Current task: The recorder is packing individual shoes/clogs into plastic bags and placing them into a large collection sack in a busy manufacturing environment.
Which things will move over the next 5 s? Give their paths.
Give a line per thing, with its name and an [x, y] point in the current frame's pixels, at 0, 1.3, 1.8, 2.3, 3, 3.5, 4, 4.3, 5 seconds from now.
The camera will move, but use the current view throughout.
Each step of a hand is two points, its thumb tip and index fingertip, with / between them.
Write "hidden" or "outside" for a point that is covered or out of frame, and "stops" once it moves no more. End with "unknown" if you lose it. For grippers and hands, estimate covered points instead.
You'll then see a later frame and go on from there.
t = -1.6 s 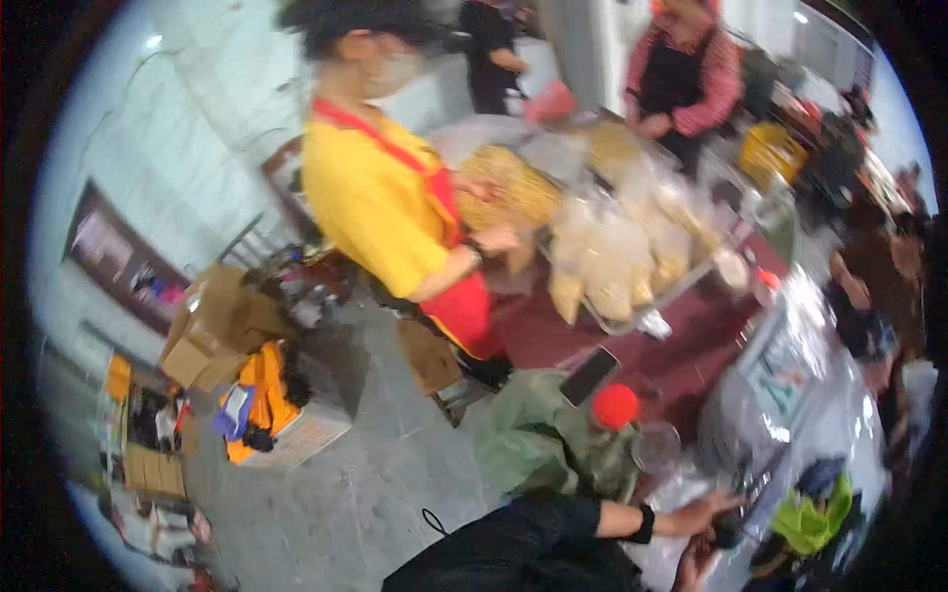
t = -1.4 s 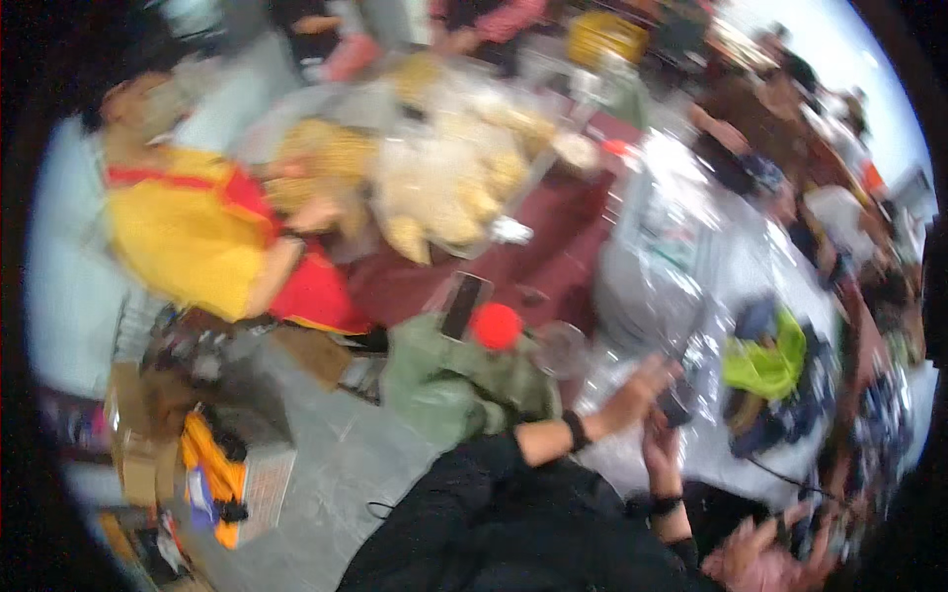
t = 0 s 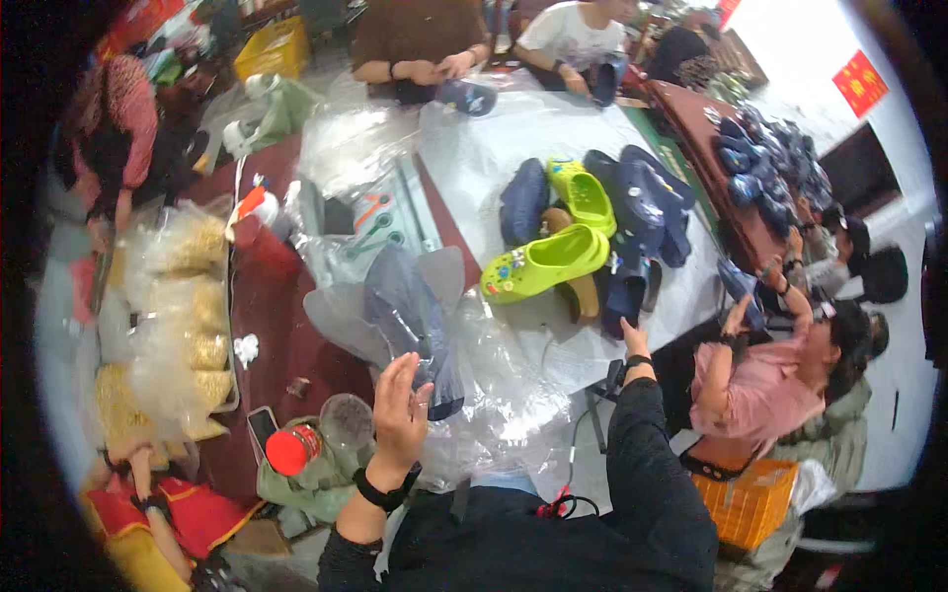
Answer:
navy clog: [415, 323] [402, 369] [397, 342] [376, 349] [426, 529] [373, 550] [467, 541] [485, 508] hidden
navy clog with flower and figure charms: [625, 293] [477, 475] [453, 455] [413, 427] [435, 589] outside [436, 581] [455, 550] [335, 560]
clear plastic bag: [397, 303] [407, 386] [396, 354] [377, 353] [420, 529] [361, 555] [465, 553] [479, 523] [360, 544]
green woven sack: [308, 481] [308, 481] [308, 481] [308, 481] [308, 481] [308, 481] [308, 481] [345, 476] [336, 492]
left hand: [423, 389]/[410, 359] [407, 410]/[405, 396] [432, 392]/[425, 371] [459, 404]/[459, 381] [446, 539]/[455, 538] outside [334, 522]/[342, 511] [386, 503]/[367, 478] [374, 557]/[370, 549]
right hand: [617, 321]/[633, 317] [539, 489]/[539, 477] [508, 435]/[516, 429] [457, 424]/[484, 381] [465, 516]/[475, 438] [514, 589]/[517, 518] [539, 591]/[549, 500] [561, 560]/[574, 474] [380, 548]/[356, 501]

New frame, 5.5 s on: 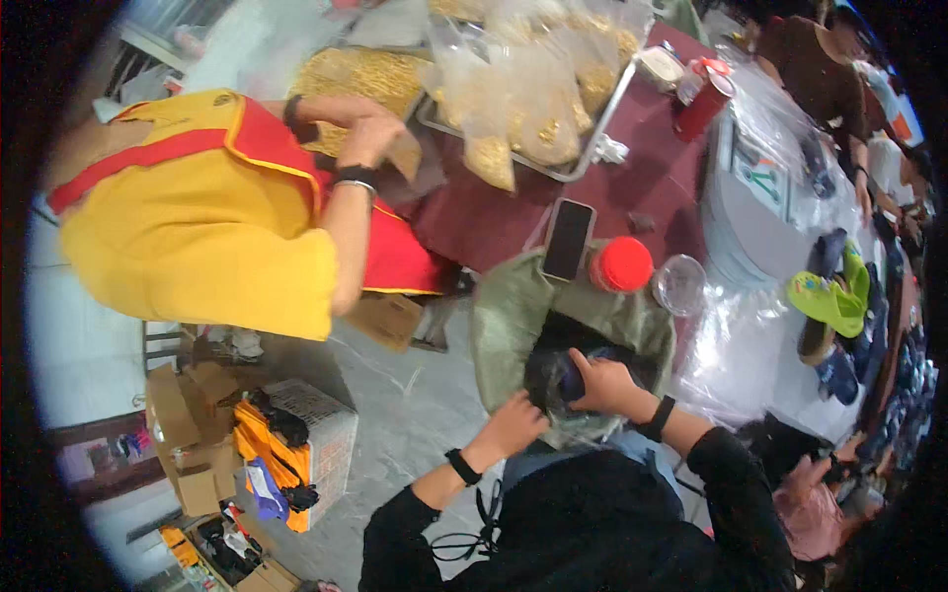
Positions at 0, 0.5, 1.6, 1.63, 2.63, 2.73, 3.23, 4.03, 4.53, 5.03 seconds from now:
navy clog with flower and figure charms: [570, 379] [556, 374] [579, 402] [577, 404] hidden hidden hidden hidden hidden hidden
clear plastic bag: [567, 391] [553, 381] [578, 406] [576, 408] hidden hidden hidden hidden hidden hidden
green woven sack: [563, 333] [568, 335] [565, 350] [564, 352] [565, 344] [564, 345] [570, 341] [578, 332] stops
left hand: [538, 424]/[540, 420] [537, 435]/[544, 430] [523, 439]/[529, 432] [522, 439]/[528, 432] [522, 418]/[531, 406] [522, 422]/[520, 401] [551, 316]/[545, 291] [526, 290]/[530, 264] [527, 291]/[530, 267] [536, 287]/[536, 261]
right hand: [572, 404]/[575, 348] [562, 401]/[553, 351] [579, 413]/[567, 372] [579, 415]/[566, 374] [608, 423]/[609, 421] [607, 428]/[610, 425] [617, 363]/[620, 351] [651, 245]/[637, 216] [630, 236]/[624, 211] [627, 238]/[629, 224]

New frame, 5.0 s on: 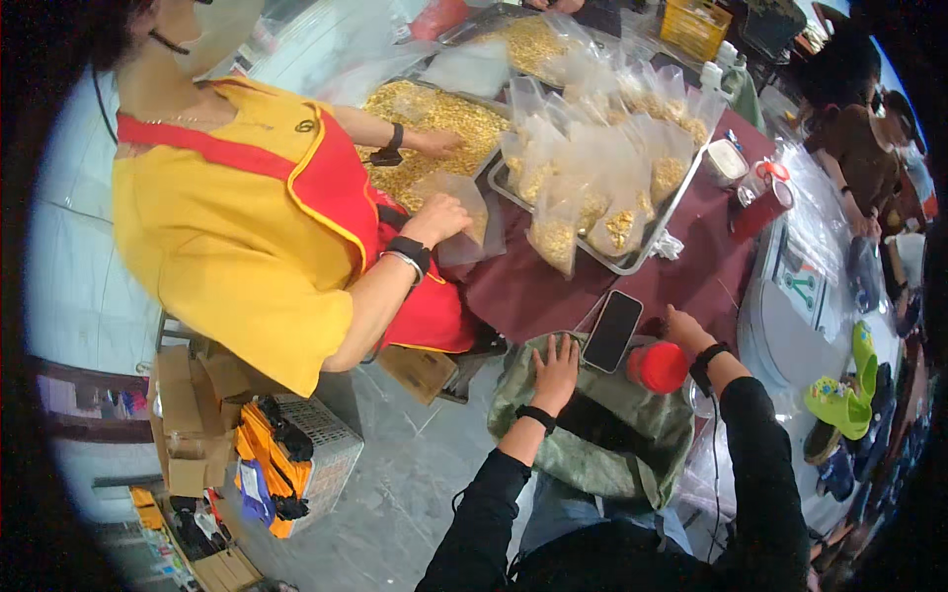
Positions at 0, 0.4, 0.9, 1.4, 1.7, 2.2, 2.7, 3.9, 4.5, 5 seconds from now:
small dark packet: [665, 320] [666, 299] stops
lime green clog with charms: [837, 408] [837, 408] [837, 408] [837, 408] [837, 408] [836, 406] [796, 491] [731, 486] [746, 463] [765, 446]
clear plastic bag: hidden hidden hidden [738, 439] [738, 439] [738, 439] [738, 439] [752, 436] [749, 431] [752, 423]
left hand: [569, 365]/[573, 340] [570, 364]/[573, 341] [564, 363]/[570, 340] [670, 451]/[672, 445] [685, 481]/[702, 470] [678, 473]/[695, 454] [693, 476]/[713, 456] [724, 467]/[748, 461] [713, 469]/[740, 464] [715, 467]/[742, 462]
right hand: [662, 327]/[666, 313] [664, 313]/[675, 292] [710, 407]/[714, 396] [731, 487]/[738, 481] [765, 472]/[780, 461] [833, 415]/[833, 411] [788, 509]/[795, 491] [736, 481]/[732, 473] [743, 464]/[746, 453] [766, 452]/[761, 441]

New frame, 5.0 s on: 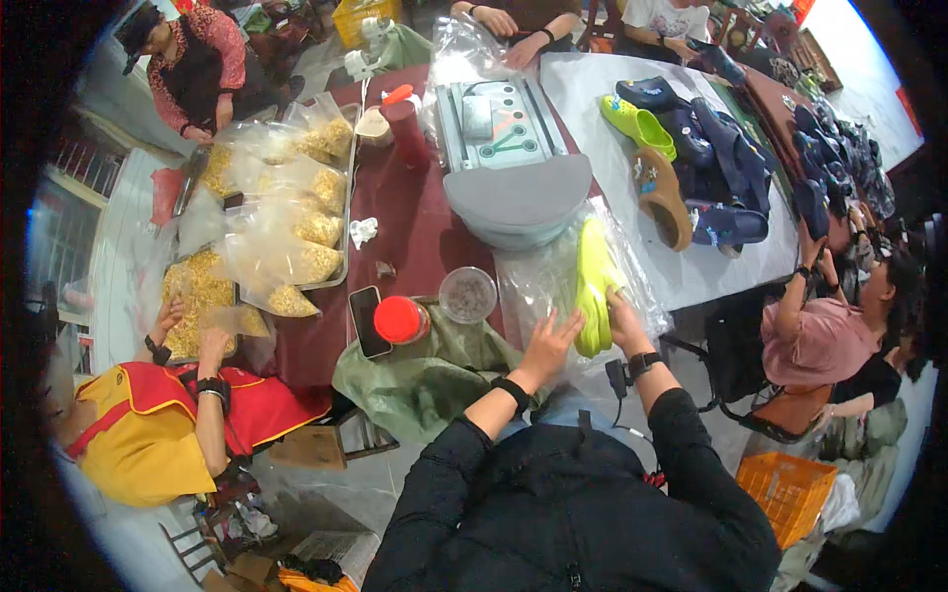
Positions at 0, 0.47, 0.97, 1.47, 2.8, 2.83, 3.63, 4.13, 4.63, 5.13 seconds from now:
lime green clog with charms: [595, 286] [612, 289] [603, 282] [594, 288] [570, 302] [570, 302] [570, 302] [578, 309] [580, 309] [591, 297]
clear plastic bag: [570, 278] [570, 287] [580, 278] [585, 288] [581, 293] [583, 293] [593, 296] [586, 295] stops
left hand: [562, 341]/[583, 317] [565, 340]/[545, 320] [553, 344]/[546, 333] [575, 346]/[575, 349] [548, 332]/[546, 337] [551, 335]/[549, 339] [586, 334]/[576, 331] [592, 321]/[583, 318] [583, 316]/[573, 319] [577, 325]/[568, 326]
right hand: [611, 287]/[601, 282] [630, 289]/[616, 290] [610, 294]/[607, 288] [633, 331]/[653, 307] [667, 279]/[675, 282] [667, 282]/[675, 287] [660, 288]/[667, 294] [616, 335]/[605, 313] [603, 360]/[605, 320] [610, 333]/[625, 306]

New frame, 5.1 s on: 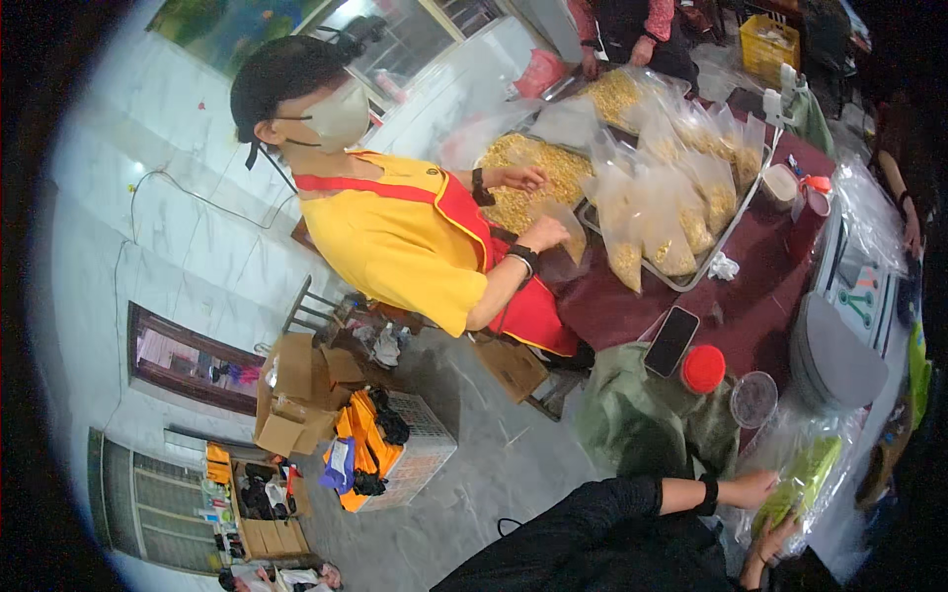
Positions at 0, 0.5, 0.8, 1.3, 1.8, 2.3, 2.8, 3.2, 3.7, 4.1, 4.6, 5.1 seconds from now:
lime green clog with charms: [800, 481] [801, 478] [801, 495] [814, 470] [808, 488] [774, 504] [895, 432] [872, 387] [868, 361] stops
clear plastic bag: [797, 471] [798, 466] [799, 484] [804, 473] [801, 480] [782, 493] [874, 397] [855, 372] [854, 356] stops
left hand: [776, 491]/[771, 485] [768, 491]/[766, 483] [761, 507]/[759, 503] [763, 490]/[753, 489] [761, 511]/[750, 508] [767, 531]/[754, 527] [828, 455]/[816, 455] [816, 410]/[812, 418] stops
right hand: [774, 516]/[800, 509] [775, 509]/[801, 497] [748, 530]/[786, 510] [758, 515]/[798, 500] [766, 530]/[807, 530] [762, 536]/[766, 538] [869, 473]/[877, 467] [818, 426]/[850, 404] [855, 434]/[875, 416] unknown

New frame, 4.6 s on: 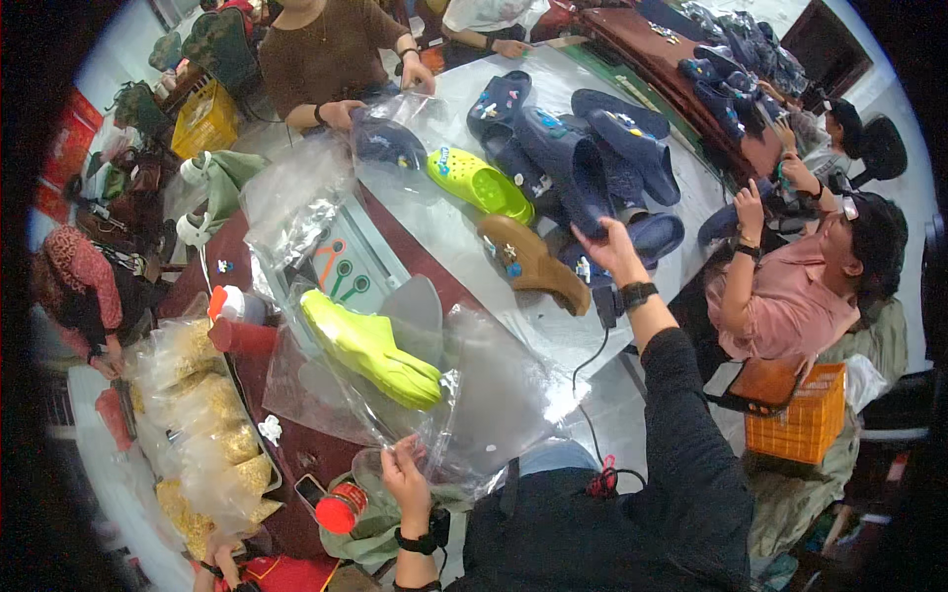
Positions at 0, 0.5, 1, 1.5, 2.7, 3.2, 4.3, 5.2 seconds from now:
lime green clog with charms: [370, 348] [374, 346] [370, 350] [366, 352] [337, 369] [336, 373] [338, 379] [353, 358]
clear plastic bag: [360, 364] [366, 360] [356, 371] [344, 377] [325, 389] [324, 394] [323, 404] [325, 387]
navy clog with blue charms: [567, 167] [540, 198] [528, 222] stops
navy clog with white charms: [637, 244] [637, 244] [635, 268] [622, 309] [441, 418] [455, 425] [416, 400] [393, 380]
left hand: [399, 446]/[410, 442] [398, 442]/[409, 440] [404, 445]/[406, 445] [413, 430]/[398, 430] [407, 432]/[394, 422] [403, 447]/[391, 432] [384, 438]/[379, 435] [410, 441]/[412, 445]
right hand: [597, 218]/[589, 210] [567, 253]/[587, 226] [615, 272]/[626, 264] [649, 329]/[647, 324] [463, 459]/[466, 446] [470, 459]/[474, 452] [435, 439]/[425, 432] [421, 425]/[417, 421]

